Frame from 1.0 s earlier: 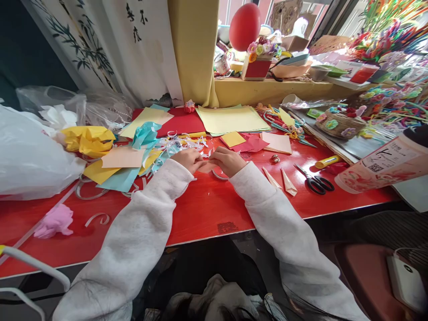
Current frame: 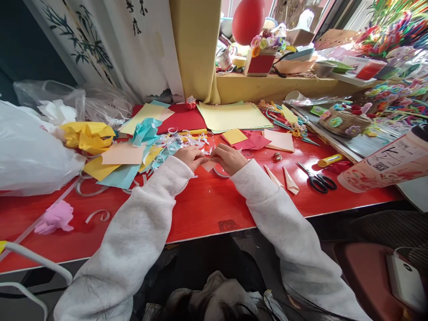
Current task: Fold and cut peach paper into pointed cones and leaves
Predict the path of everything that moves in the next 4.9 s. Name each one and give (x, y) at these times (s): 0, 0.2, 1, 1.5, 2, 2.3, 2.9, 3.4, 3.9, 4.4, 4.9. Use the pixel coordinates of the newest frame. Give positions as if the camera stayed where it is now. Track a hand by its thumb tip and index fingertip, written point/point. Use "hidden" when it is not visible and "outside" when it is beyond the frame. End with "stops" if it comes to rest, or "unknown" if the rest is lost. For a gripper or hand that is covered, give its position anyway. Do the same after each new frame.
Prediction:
peach paper rolled into a thin stick: (208, 164) (208, 164) (208, 160) (208, 154) (204, 136) (203, 136) (204, 134) (204, 136) (203, 135) (201, 142) (203, 137)
left hand: (207, 160)/(205, 160) (205, 160)/(204, 159) (206, 159)/(205, 161) (205, 151)/(204, 148) (209, 152)/(207, 145) (208, 151)/(207, 149) (207, 150)/(207, 146) (207, 151)/(208, 146) (208, 144)/(207, 143) (211, 148)/(207, 152) (205, 148)/(203, 144)
right hand: (211, 158)/(211, 159) (210, 159)/(209, 158) (210, 158)/(210, 159) (212, 154)/(212, 158) (213, 144)/(210, 151) stops

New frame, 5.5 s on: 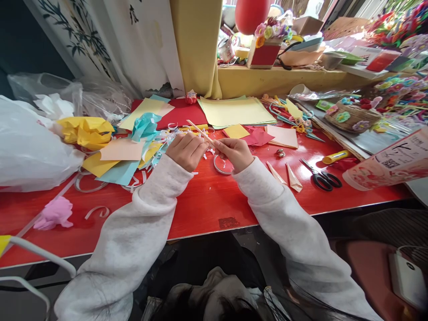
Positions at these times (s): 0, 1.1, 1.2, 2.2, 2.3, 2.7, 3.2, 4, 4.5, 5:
peach paper rolled into a thin stick: (203, 134) (203, 136) (203, 136) (203, 133) (203, 133) (202, 135) (207, 129) (207, 147) (207, 154) (208, 155)
left hand: (207, 151)/(209, 146) (207, 149)/(206, 147) (207, 149)/(206, 147) (209, 145)/(209, 143) (210, 146)/(209, 144) (209, 146)/(208, 146) (194, 136)/(194, 137) (204, 146)/(205, 140) (205, 149)/(204, 151) (206, 151)/(203, 159)
right hand: (214, 141)/(214, 151) (213, 142)/(214, 153) (213, 142)/(214, 153) (216, 140)/(212, 144) (215, 140)/(212, 144) (215, 142)/(212, 146) (220, 137)/(216, 144) (210, 147)/(214, 157) (210, 152)/(209, 153) (212, 153)/(215, 160)

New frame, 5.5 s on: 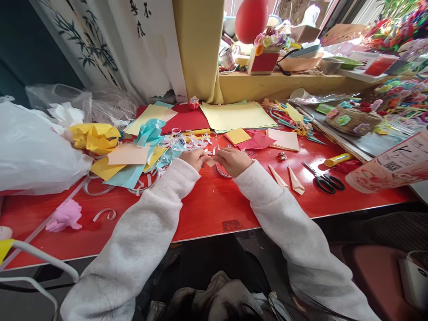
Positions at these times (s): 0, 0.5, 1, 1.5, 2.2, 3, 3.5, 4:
peach paper rolled into a thin stick: (211, 160) (211, 162) (212, 163) (211, 163) (212, 161) (214, 153) (222, 157) (226, 156)
left hand: (209, 157)/(208, 161) (213, 159)/(208, 167) (214, 160)/(206, 171) (214, 162)/(208, 168) (216, 164)/(211, 164) (217, 157)/(210, 156) (228, 166)/(225, 166) (226, 159)/(230, 162)
right hand: (215, 157)/(216, 161) (214, 159)/(214, 161) (215, 158)/(216, 161) (216, 159)/(217, 162) (216, 158)/(216, 161) (218, 147)/(224, 135) (224, 144)/(218, 128) (225, 141)/(214, 135)

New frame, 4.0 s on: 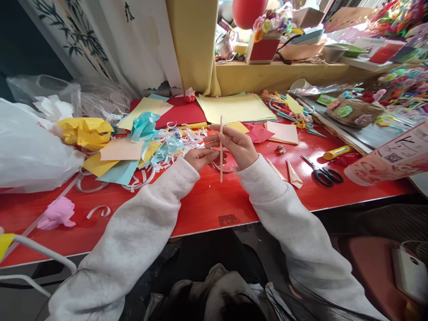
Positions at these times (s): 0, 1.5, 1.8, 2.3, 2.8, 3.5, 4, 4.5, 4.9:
peach paper rolled into a thin stick: (221, 150) (235, 191) (273, 239) (303, 247) (348, 221) (324, 204) (325, 200) (290, 199) (257, 196)
folded peach paper cone: (294, 176) (294, 176) (294, 176) (294, 176) (294, 176) (302, 176) (297, 176) (267, 152) (241, 154)
left hand: (221, 152)/(226, 156) (229, 159)/(220, 163) (280, 199)/(269, 203) (302, 215)/(293, 222) (292, 166)/(280, 163) (302, 168)/(299, 161) (297, 175)/(298, 168) (266, 157)/(266, 147) (239, 155)/(236, 144)
right hand: (220, 133)/(209, 128) (224, 168)/(222, 177) (276, 220)/(263, 227) (298, 233)/(288, 245) (346, 208)/(333, 201) (329, 189)/(323, 184) (330, 184)/(324, 181) (289, 188)/(281, 185) (252, 180)/(250, 179)

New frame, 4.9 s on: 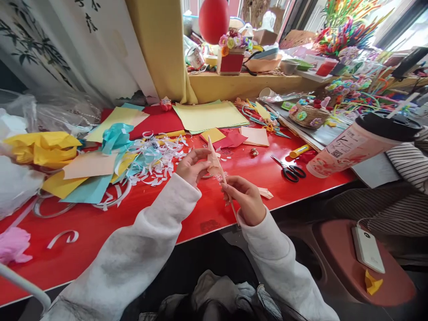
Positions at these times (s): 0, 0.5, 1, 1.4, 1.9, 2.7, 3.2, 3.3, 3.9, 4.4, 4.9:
peach paper rolled into a thin stick: (231, 200) (213, 196) (215, 198) (216, 198) (215, 198) (216, 198) (216, 197) (216, 197) (232, 202) (259, 213) (318, 217)
folded peach paper cone: (214, 161) (204, 157) (203, 159) (203, 159) (203, 159) (205, 158) (207, 157) (206, 157) (217, 163) (248, 172) (305, 177)
left hand: (212, 163)/(209, 152) (201, 158)/(206, 150) (201, 160)/(202, 152) (201, 162)/(188, 160) (202, 163)/(188, 159) (204, 163)/(192, 158) (211, 165)/(210, 166) (210, 165)/(210, 167) (217, 176)/(224, 172) (250, 185)/(253, 177) (261, 197)/(259, 187)
right hand: (225, 185)/(224, 184) (212, 177)/(205, 180) (215, 178)/(208, 180) (214, 178)/(207, 181) (213, 179)/(207, 181) (214, 179)/(209, 178) (215, 179)/(210, 177) (214, 179)/(209, 177) (231, 185)/(226, 182) (254, 195)/(247, 194) (306, 194)/(300, 193)

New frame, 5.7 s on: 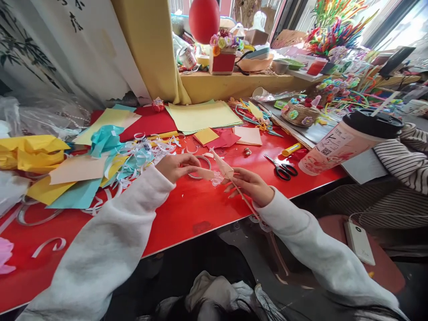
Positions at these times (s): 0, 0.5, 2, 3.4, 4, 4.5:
peach paper rolled into a thin stick: (245, 200) (215, 206) (217, 211) stops
folded peach paper cone: (223, 167) (198, 179) (197, 184) stops
folded peach paper cone: (205, 174) (193, 178) (193, 182) stops
left hand: (199, 168)/(204, 165) (191, 168)/(192, 169) (194, 170)/(194, 174) (195, 168)/(196, 171) stops
right hand: (234, 180)/(228, 173) (203, 188)/(199, 179) (203, 183)/(197, 186) (203, 185)/(194, 185) stops

